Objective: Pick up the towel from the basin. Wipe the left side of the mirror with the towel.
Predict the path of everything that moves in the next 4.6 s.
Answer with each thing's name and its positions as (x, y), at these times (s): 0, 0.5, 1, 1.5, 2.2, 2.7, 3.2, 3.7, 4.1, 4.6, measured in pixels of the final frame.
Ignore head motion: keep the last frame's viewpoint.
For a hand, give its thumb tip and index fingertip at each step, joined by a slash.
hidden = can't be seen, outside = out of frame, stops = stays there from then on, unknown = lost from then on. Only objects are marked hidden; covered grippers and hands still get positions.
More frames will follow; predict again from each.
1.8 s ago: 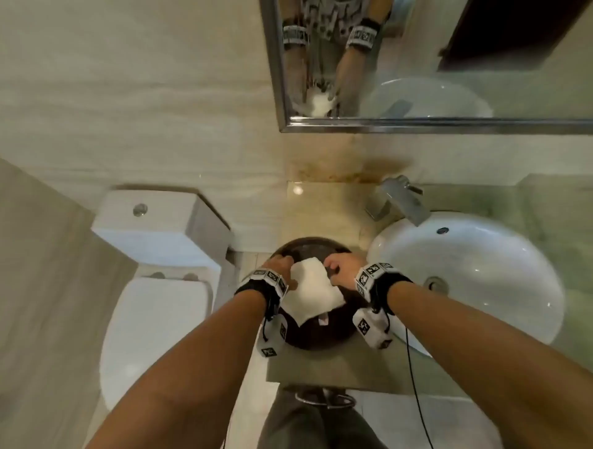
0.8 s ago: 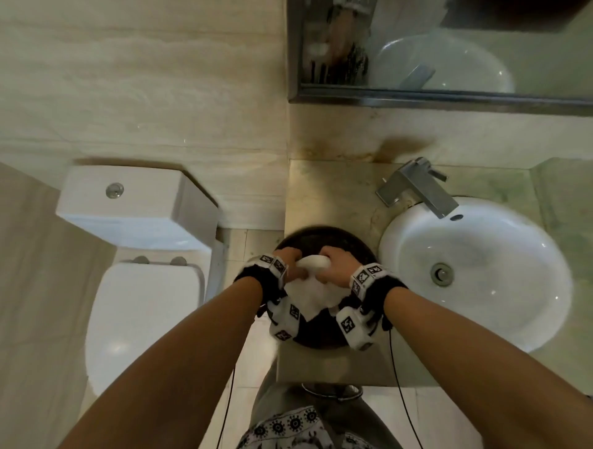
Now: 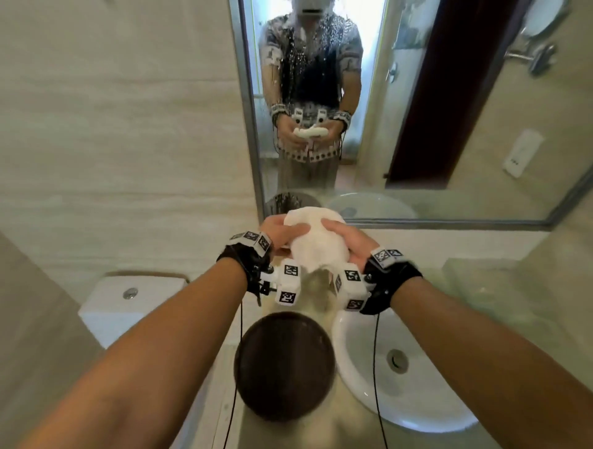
white towel: (316, 241) (302, 141) (262, 15) outside outside outside outside outside outside outside
left hand: (308, 229)/(303, 227) (284, 70)/(306, 114) outside outside outside stops
right hand: (319, 223)/(313, 230) (293, 103)/(283, 114) outside outside outside outside outside outside outside outside

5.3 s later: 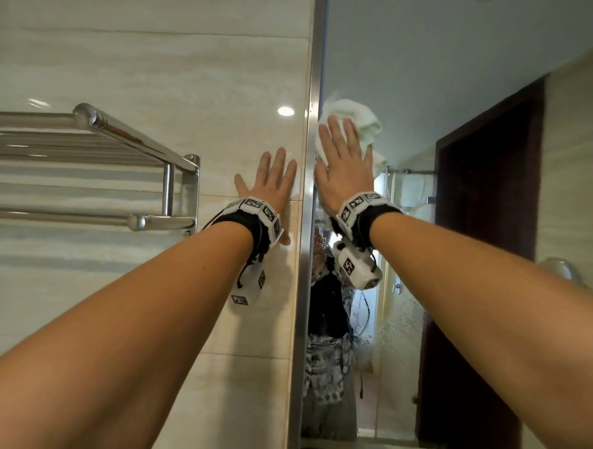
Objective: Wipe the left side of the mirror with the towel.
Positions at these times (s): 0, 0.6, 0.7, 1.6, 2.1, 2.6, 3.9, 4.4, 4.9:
white towel: (350, 131) (403, 161) (397, 153) (350, 169) (339, 256) (354, 180) (336, 257) (392, 246) (420, 221)
left hand: (287, 246)/(288, 164) (290, 258)/(291, 174) (289, 258)/(291, 174) (287, 288)/(288, 204) (287, 286)/(288, 203) (284, 286)/(287, 204) (280, 290)/(291, 220) (301, 318)/(303, 226) (293, 294)/(302, 226)
right hand: (318, 158)/(322, 126) (368, 180)/(384, 143) (358, 167)/(378, 134) (326, 202)/(326, 163) (333, 295)/(317, 259) (331, 208)/(331, 172) (332, 300)/(318, 266) (398, 234)/(395, 206) (385, 227)/(407, 199)

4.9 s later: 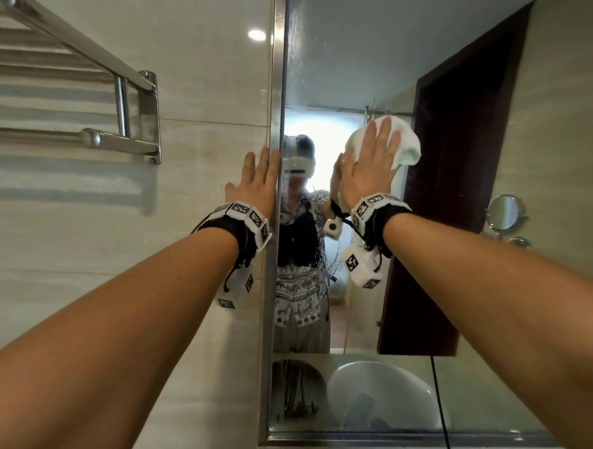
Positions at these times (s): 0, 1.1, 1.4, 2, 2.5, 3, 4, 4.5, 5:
white towel: (385, 146) (306, 211) (312, 184) (302, 236) (447, 190) (360, 240) (346, 271) (330, 196) (301, 297)
left hand: (264, 221)/(271, 154) (270, 234)/(271, 155) (270, 248)/(272, 160) (272, 257)/(271, 175) (274, 262)/(272, 177) (272, 262)/(273, 178) (274, 263)/(273, 178) (271, 285)/(271, 204) (273, 296)/(270, 213)
right hand: (352, 152)/(374, 125) (313, 243)/(286, 220) (316, 212)/(297, 192) (308, 268)/(285, 250) (429, 201)/(432, 178) (347, 263)/(342, 237) (346, 294)/(330, 272) (321, 217)/(314, 193) (310, 332)/(285, 316)

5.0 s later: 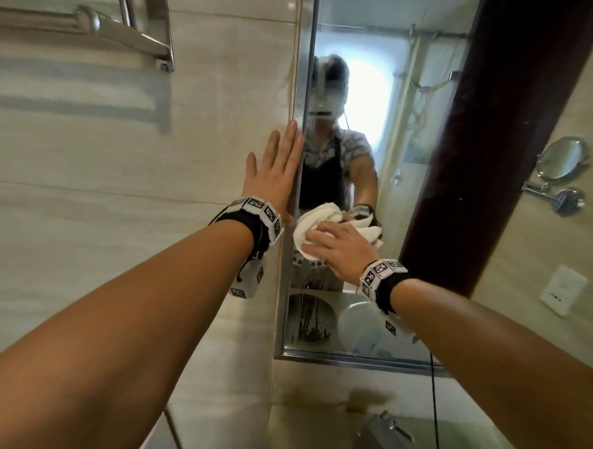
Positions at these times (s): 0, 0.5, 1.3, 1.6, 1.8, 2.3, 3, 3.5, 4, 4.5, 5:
white towel: (322, 231) (339, 142) (401, 172) (359, 183) (334, 233) (359, 176) (317, 263) (321, 241) (314, 323) (340, 226) (314, 314)
left hand: (293, 228)/(295, 136) (291, 233)/(290, 147) (292, 250)/(289, 172) (292, 251)/(288, 173) (292, 252)/(288, 174) (293, 254)/(287, 176) (289, 273)/(285, 204) (285, 292)/(282, 223) stops
right hand: (329, 266)/(305, 248) (333, 175)/(323, 147) (390, 196)/(386, 171) (355, 210)/(348, 180) (344, 264)/(318, 241) (356, 206)/(347, 176) (321, 285)/(300, 269) (323, 270)/(308, 247) (329, 358)/(304, 343) (331, 252)/(324, 227) (329, 340)/(306, 331)

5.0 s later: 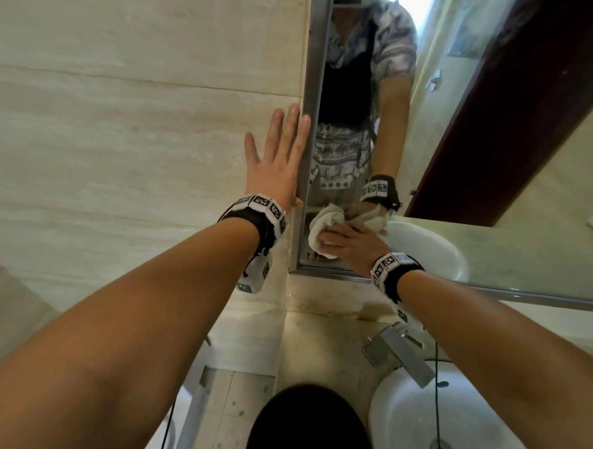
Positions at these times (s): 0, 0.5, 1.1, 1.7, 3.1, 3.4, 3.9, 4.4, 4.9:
white towel: (332, 231) (365, 164) (359, 211) (336, 234) (312, 203) (314, 209) (350, 199) (362, 209) (395, 151)
left hand: (301, 206)/(297, 120) (301, 202)/(298, 119) (366, 206)/(351, 176) (319, 228)/(309, 208) (311, 147)/(316, 103) (305, 148)/(310, 103) (343, 162)/(330, 165) (349, 185)/(341, 197) (296, 235)/(297, 161)
right hand: (347, 257)/(323, 247) (363, 188)/(352, 168) (372, 202)/(351, 182) (369, 190)/(353, 182) (363, 167)/(337, 199) (354, 172)/(360, 153) (367, 166)/(373, 164) (355, 213)/(367, 187) (407, 176)/(413, 141)

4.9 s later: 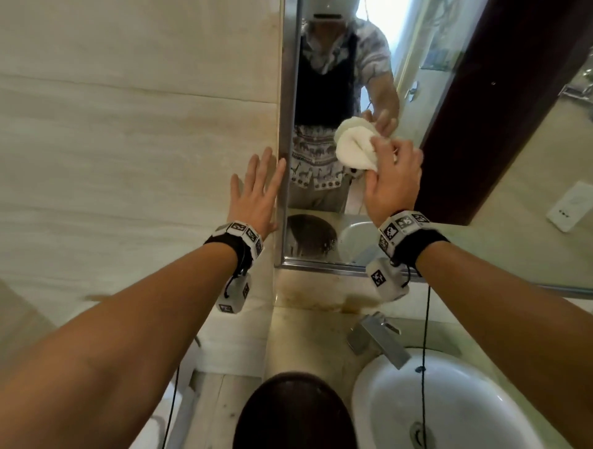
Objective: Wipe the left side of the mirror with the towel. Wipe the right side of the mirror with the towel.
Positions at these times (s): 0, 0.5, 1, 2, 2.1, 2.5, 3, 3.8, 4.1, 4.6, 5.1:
white towel: (361, 150) (336, 224) (339, 197) (300, 251) (299, 253) (318, 256) (318, 254) (374, 274) (435, 249) outside hidden
left hand: (278, 228)/(278, 159) (284, 234)/(277, 170) (284, 234)/(278, 169) (275, 231)/(278, 187) (272, 231)/(278, 186) (274, 242)/(274, 191) (265, 243)/(273, 195) (293, 254)/(295, 218) (340, 245)/(344, 194) outside outside
right hand: (373, 171)/(376, 141) (344, 236)/(330, 220) (348, 211)/(344, 185) (314, 264)/(293, 247) (313, 268)/(292, 253) (327, 270)/(310, 261) (329, 271)/(312, 259) (383, 273)/(370, 262) (450, 255)/(436, 232) outside unknown

